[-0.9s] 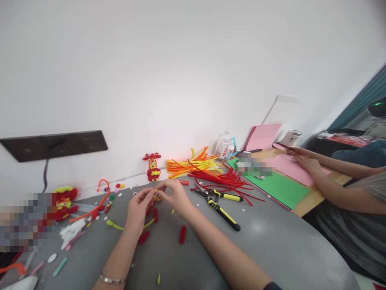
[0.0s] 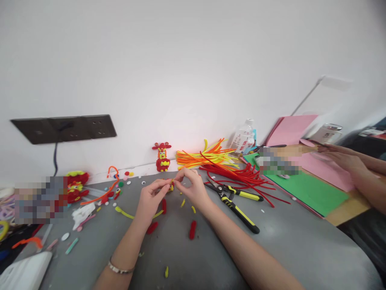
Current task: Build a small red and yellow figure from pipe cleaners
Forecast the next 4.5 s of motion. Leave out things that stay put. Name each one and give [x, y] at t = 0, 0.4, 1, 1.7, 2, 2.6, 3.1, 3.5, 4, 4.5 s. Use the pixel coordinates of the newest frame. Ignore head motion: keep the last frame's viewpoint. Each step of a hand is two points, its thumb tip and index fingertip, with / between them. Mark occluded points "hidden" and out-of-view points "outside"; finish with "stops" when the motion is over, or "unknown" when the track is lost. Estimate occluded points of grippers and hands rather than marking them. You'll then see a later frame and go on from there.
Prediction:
left hand: [170, 185]/[173, 183] [172, 186]/[174, 184] [171, 185]/[171, 189] [168, 184]/[169, 187] [170, 185]/[170, 186] [166, 183]/[165, 186] [167, 185]/[168, 188] stops
right hand: [175, 180]/[176, 183] [176, 180]/[178, 184] [172, 184]/[173, 187] [170, 184]/[171, 186] [170, 184]/[171, 189] [171, 183]/[174, 183] [169, 187]/[170, 186] [171, 184]/[173, 186] stops

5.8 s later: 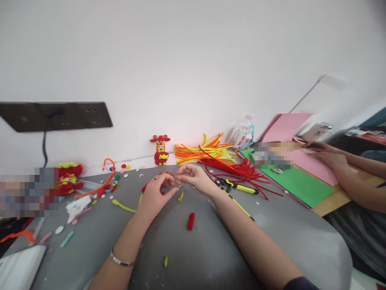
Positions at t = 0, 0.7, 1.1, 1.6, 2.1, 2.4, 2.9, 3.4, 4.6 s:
left hand: [175, 187]/[174, 184] [173, 182]/[172, 184] [170, 179]/[172, 182] [172, 179]/[173, 182] [173, 179]/[173, 183] [174, 180]/[174, 184] [175, 180]/[175, 186] [176, 182]/[176, 189] [172, 180]/[173, 181]
right hand: [177, 179]/[179, 175] [174, 180]/[175, 176] [175, 183]/[175, 180] [175, 183]/[177, 180] [176, 183]/[177, 182] [176, 186]/[177, 185] [177, 185]/[179, 185] [176, 188]/[172, 179] [179, 179]/[178, 181]

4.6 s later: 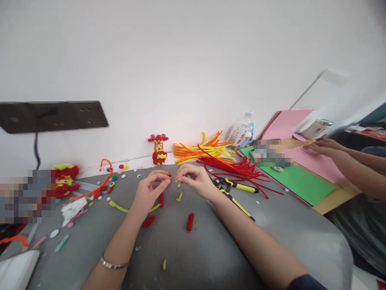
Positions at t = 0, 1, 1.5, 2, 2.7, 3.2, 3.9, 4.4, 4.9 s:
red lighter: hidden hidden [191, 164] [193, 167] [183, 175] [183, 177] [183, 179] [187, 165] [188, 172]
right hand: [177, 179]/[176, 181] [182, 170]/[181, 157] [194, 167]/[192, 166] [186, 171]/[187, 170] [184, 167]/[188, 185] [181, 172]/[191, 185] [180, 175]/[191, 187] [190, 161]/[188, 174] [189, 171]/[188, 168]

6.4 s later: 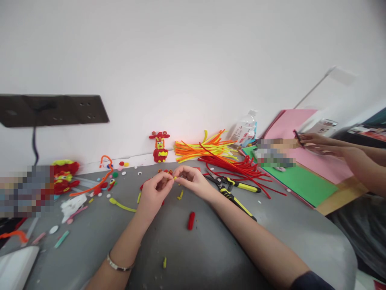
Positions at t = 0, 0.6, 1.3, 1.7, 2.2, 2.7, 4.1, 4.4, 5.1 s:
red lighter: hidden hidden hidden [185, 169] [187, 159] [185, 175] [184, 182] [184, 182] [189, 169]
right hand: [175, 179]/[174, 178] [175, 178]/[176, 179] [175, 181]/[178, 184] [186, 166]/[185, 166] [189, 161]/[187, 164] [184, 170]/[193, 182] [181, 177]/[193, 188] [180, 178]/[193, 188] [189, 170]/[191, 167]

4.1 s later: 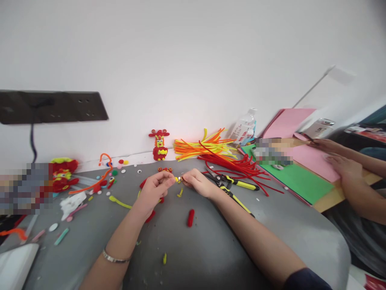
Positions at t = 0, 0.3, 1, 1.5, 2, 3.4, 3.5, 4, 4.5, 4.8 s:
red lighter: [183, 180] [184, 180] [188, 168] hidden hidden hidden hidden hidden hidden hidden
right hand: [181, 175]/[193, 185] [180, 175]/[192, 185] [189, 168]/[191, 165] [173, 182]/[179, 180] [175, 178]/[177, 180] [177, 174]/[179, 174] [177, 175]/[178, 176] [174, 179]/[175, 178] [176, 177]/[179, 179] [175, 177]/[180, 180]

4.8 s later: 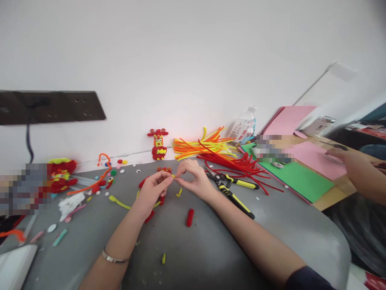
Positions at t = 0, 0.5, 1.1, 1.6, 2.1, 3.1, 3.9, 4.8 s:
red lighter: hidden [186, 167] [186, 171] [185, 172] [185, 171] [184, 175] [184, 177] [186, 171]
left hand: [176, 176]/[172, 180] [173, 175]/[170, 180] [176, 179]/[174, 184] [177, 178]/[175, 183] [175, 178]/[173, 183] [176, 178]/[173, 186] [179, 180]/[175, 187] [176, 176]/[174, 182]
right hand: [174, 177]/[178, 180] [188, 169]/[187, 168] [176, 180]/[176, 178] [175, 179]/[179, 180] [176, 178]/[178, 177] [182, 174]/[191, 185] [182, 174]/[192, 185] [174, 179]/[179, 179]

